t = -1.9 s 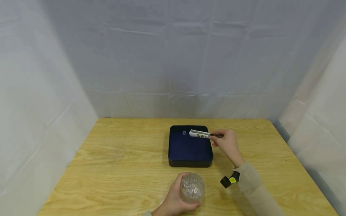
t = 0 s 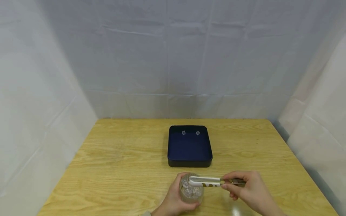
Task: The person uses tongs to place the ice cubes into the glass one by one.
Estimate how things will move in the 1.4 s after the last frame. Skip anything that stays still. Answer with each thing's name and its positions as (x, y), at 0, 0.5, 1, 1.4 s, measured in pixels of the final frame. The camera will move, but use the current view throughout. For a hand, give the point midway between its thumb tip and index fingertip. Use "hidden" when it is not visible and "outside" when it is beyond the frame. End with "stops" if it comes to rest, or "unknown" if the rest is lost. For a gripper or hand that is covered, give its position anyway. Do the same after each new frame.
white tongs with gold spots: (215, 182) (215, 181) (214, 172) (211, 161)
right hand: (215, 180) (215, 179) (214, 171) (212, 160)

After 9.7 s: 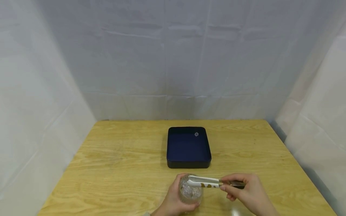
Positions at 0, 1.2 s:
white tongs with gold spots: (214, 183) (217, 163)
right hand: (214, 180) (217, 161)

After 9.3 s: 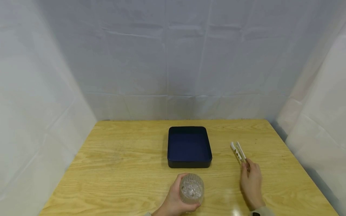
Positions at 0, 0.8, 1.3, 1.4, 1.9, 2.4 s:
right hand: (238, 159) (238, 162) (239, 163) (239, 162) (239, 159) (230, 156)

